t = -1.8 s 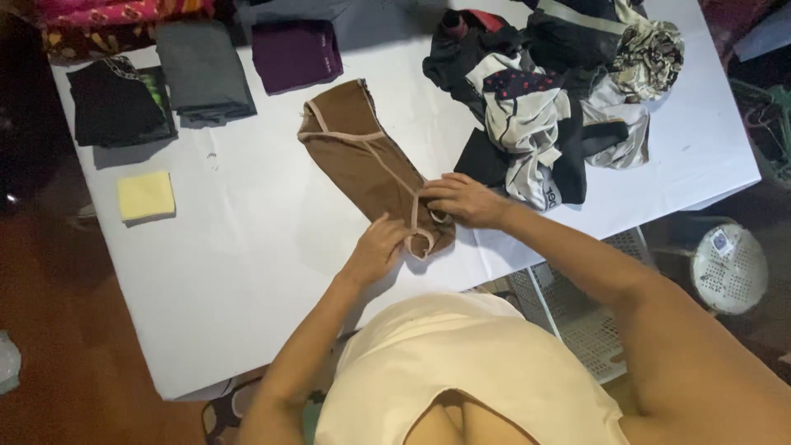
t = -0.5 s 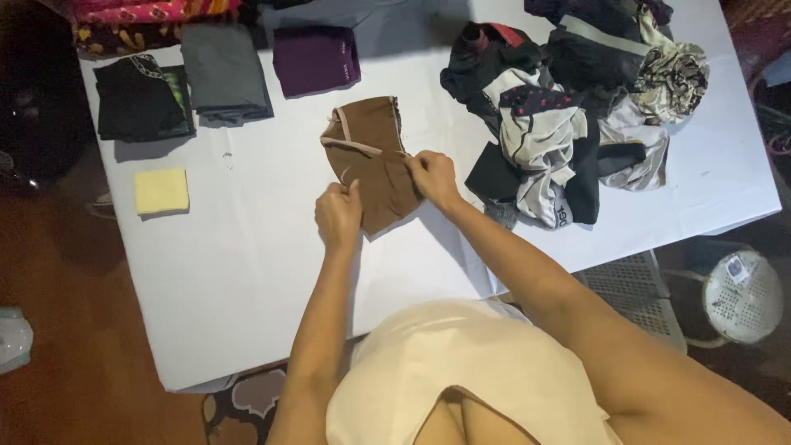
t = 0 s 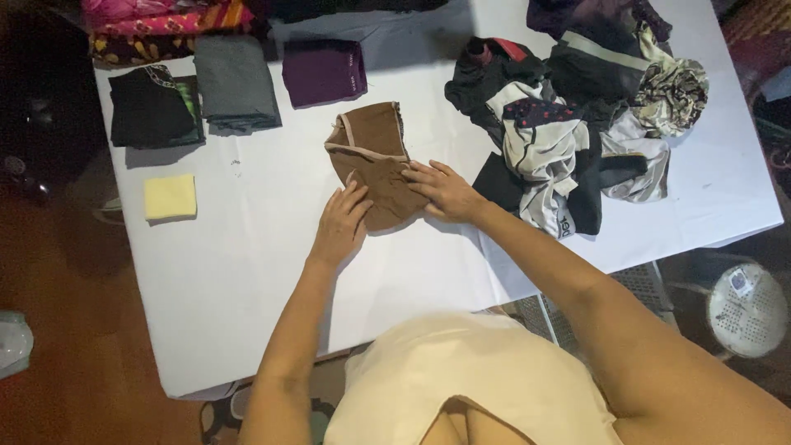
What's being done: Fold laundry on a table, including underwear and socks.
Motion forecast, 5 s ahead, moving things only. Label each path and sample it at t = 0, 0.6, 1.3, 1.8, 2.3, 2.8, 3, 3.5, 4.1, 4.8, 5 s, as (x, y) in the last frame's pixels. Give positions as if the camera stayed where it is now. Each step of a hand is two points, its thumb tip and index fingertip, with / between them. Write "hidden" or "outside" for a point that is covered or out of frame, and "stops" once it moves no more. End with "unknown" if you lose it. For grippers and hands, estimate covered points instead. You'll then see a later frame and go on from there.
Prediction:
brown underwear with pink trim: (376, 168) (359, 152) (358, 157) (307, 48) (308, 60) (334, 59) stops
small folded yellow cloth: (171, 197) (171, 197) (171, 197) (171, 197) (171, 197) (205, 155) (269, 67) (309, 56) (313, 31) stops
black boxer briefs with red waistband: (489, 72) (489, 72) (489, 72) (489, 72) (489, 72) (489, 72) (489, 72) (489, 72) (504, 70) (408, 171) (361, 217)
left hand: (363, 218)/(370, 199) (339, 155)/(334, 160) (334, 168)/(295, 153) (310, 176)/(267, 168) (227, 192)/(202, 200) (197, 156)/(185, 158) (261, 67)/(252, 63) (352, 91)/(327, 56) (407, 182)/(398, 162) (307, 150)/(325, 146) (331, 193)/(327, 185)
right hand: (429, 205)/(410, 181) (387, 132)/(393, 115) (382, 141)/(396, 133) (336, 29)/(342, 34) (316, 62)/(330, 29) (335, 109)/(342, 67) (385, 155)/(393, 130) (389, 155)/(396, 133) (478, 102)/(491, 81) (393, 236)/(388, 211) (452, 206)/(459, 198)

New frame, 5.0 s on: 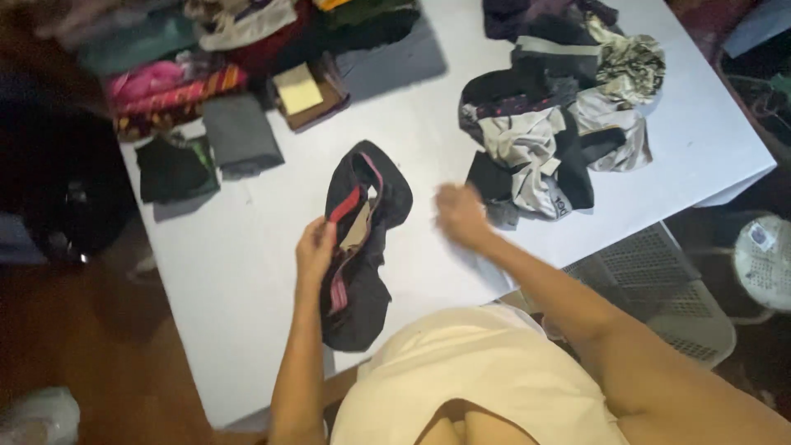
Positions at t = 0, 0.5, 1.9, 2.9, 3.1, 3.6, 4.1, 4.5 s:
black boxer briefs with red waistband: (358, 245) (349, 255) (216, 257) (348, 230) (348, 226) (347, 205) (243, 250) (347, 209)
left hand: (326, 227)/(322, 220) (318, 275)/(310, 266) (84, 366)/(92, 352) (347, 146)/(345, 138) (354, 133)/(356, 129) (254, 146)/(252, 131) (111, 156)/(115, 143) (363, 127)/(362, 120)
right hand: (437, 219)/(441, 210) (345, 204)/(359, 191) (301, 150)/(297, 149) (422, 275)/(427, 274) (424, 276)/(429, 275) (416, 262)/(432, 255) (337, 324)/(339, 318) (426, 269)/(431, 266)

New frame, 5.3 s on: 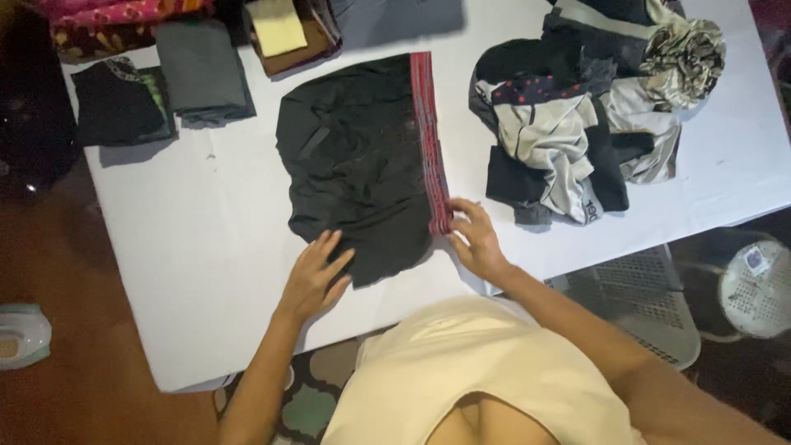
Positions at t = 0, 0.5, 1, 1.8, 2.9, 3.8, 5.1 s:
black boxer briefs with red waistband: (361, 167) (356, 158) (367, 160) (367, 157) (376, 193) (363, 197) (342, 192)
left hand: (348, 277)/(347, 253) (293, 188)/(298, 190) (330, 233)/(312, 225) (318, 120)/(313, 113) (327, 239)/(325, 230) (274, 169)/(273, 167) (328, 211)/(352, 201)
right hand: (451, 237)/(447, 226) (428, 148)/(426, 141) (451, 158)/(457, 146) (428, 165)/(413, 137) (455, 197)/(445, 183) (437, 214)/(442, 210) (372, 201)/(382, 186)

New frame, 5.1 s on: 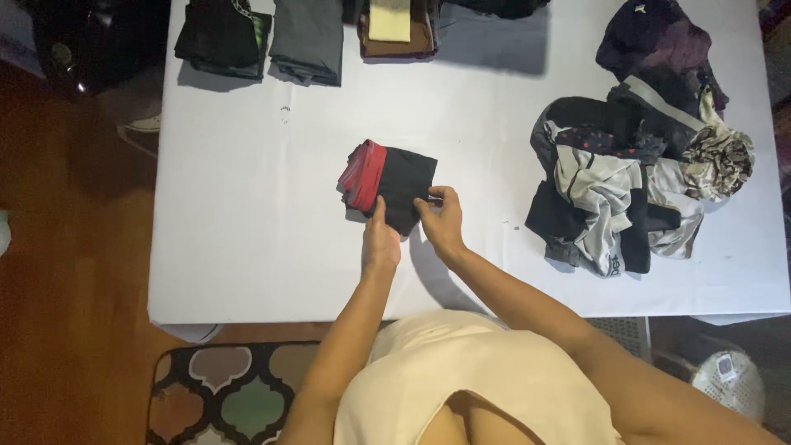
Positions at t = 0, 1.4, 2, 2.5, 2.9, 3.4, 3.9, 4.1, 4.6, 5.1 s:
black boxer briefs with red waistband: (389, 185) (409, 214) (400, 192) (411, 187) (350, 97) (308, 27) (320, 43) (313, 40) stops
black sock with gray cuff: (591, 114) (591, 114) (591, 114) (591, 114) (591, 114) (591, 114) (591, 114) (591, 114) (582, 128) (554, 129)
left hand: (373, 198)/(393, 198) (393, 265)/(391, 239) (367, 177)/(344, 175) (399, 199)/(377, 200) (337, 234)/(327, 228) (342, 231)/(330, 218) (344, 240)/(336, 230) (340, 236)/(333, 228) (343, 224)/(344, 217) (458, 179)/(438, 144)
right hand: (416, 201)/(427, 191) (447, 237)/(432, 219) (425, 158)/(434, 162) (406, 196)/(416, 196) (360, 101)/(363, 88) (331, 21)/outside (298, 58)/(307, 21) (395, 80)/(397, 52) (594, 135)/(593, 135) (573, 128)/(575, 122)

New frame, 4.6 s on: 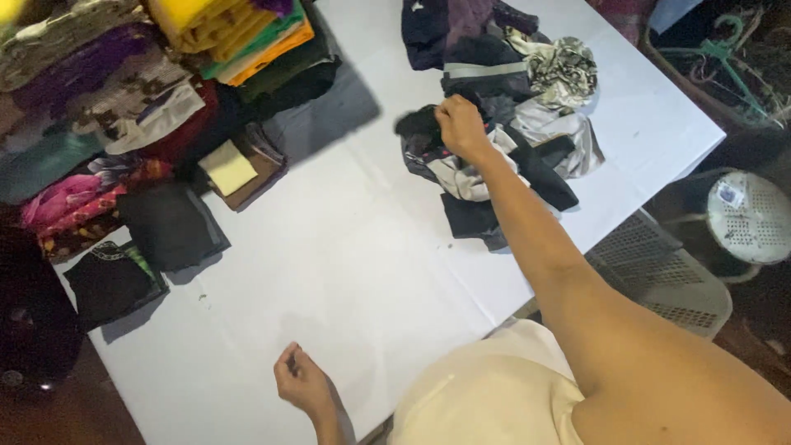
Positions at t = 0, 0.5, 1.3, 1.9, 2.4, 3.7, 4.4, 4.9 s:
black sock with gray cuff: (426, 124) (381, 173) (375, 230) (371, 249) (376, 263) (368, 299) (359, 307) (359, 322)
left hand: (299, 354)/(296, 346) (356, 251)/(320, 234) (374, 280)/(374, 278) (395, 287)/(392, 288) (378, 288)/(367, 262) (378, 321)/(371, 297) (343, 310)/(341, 296) (345, 317)/(343, 309)
right hand: (444, 117)/(443, 118) (405, 147)/(403, 142) (388, 296)/(389, 279) (399, 251)/(391, 238) (396, 253)/(379, 234) (380, 274)/(361, 252) (367, 316)/(347, 294) (375, 315)/(344, 302)

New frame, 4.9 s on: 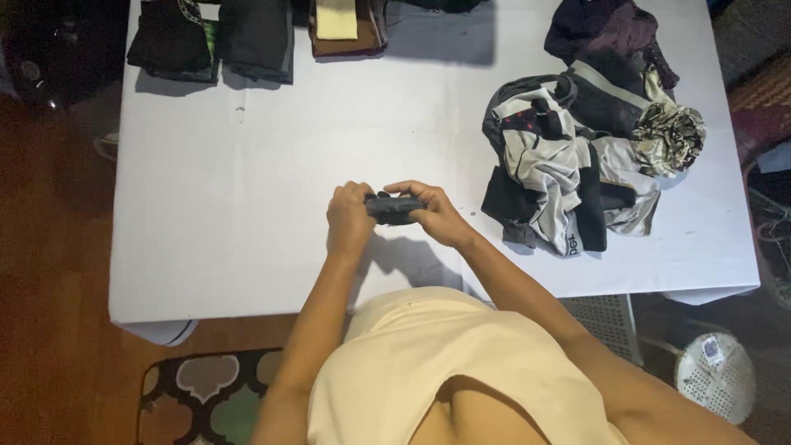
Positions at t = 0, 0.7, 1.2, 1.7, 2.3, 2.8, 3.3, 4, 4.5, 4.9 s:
black sock with gray cuff: (393, 209) (432, 212) (417, 159) (371, 166) (379, 181) (380, 180) (376, 189) (379, 191) (306, 160) (314, 157)
second black sock with gray cuff: (590, 208) (590, 208) (590, 208) (590, 208) (590, 208) (590, 208) (590, 208) (590, 208) (609, 217) (669, 156)
left hand: (373, 207)/(375, 199) (418, 233)/(432, 205) (304, 191)/(301, 184) (282, 169)/(290, 160) (323, 195)/(321, 185) (329, 197)/(320, 189) (316, 194)/(308, 180) (336, 199)/(318, 182) (325, 199)/(295, 170) (368, 201)/(358, 178)
right hand: (403, 217)/(385, 189) (397, 175)/(381, 178) (514, 117)/(511, 117) (457, 128)/(453, 138) (444, 130)/(443, 140) (383, 195)/(384, 189) (403, 232)/(404, 227) (379, 208)/(405, 157) (580, 172)/(594, 170) (710, 144)/(700, 135)

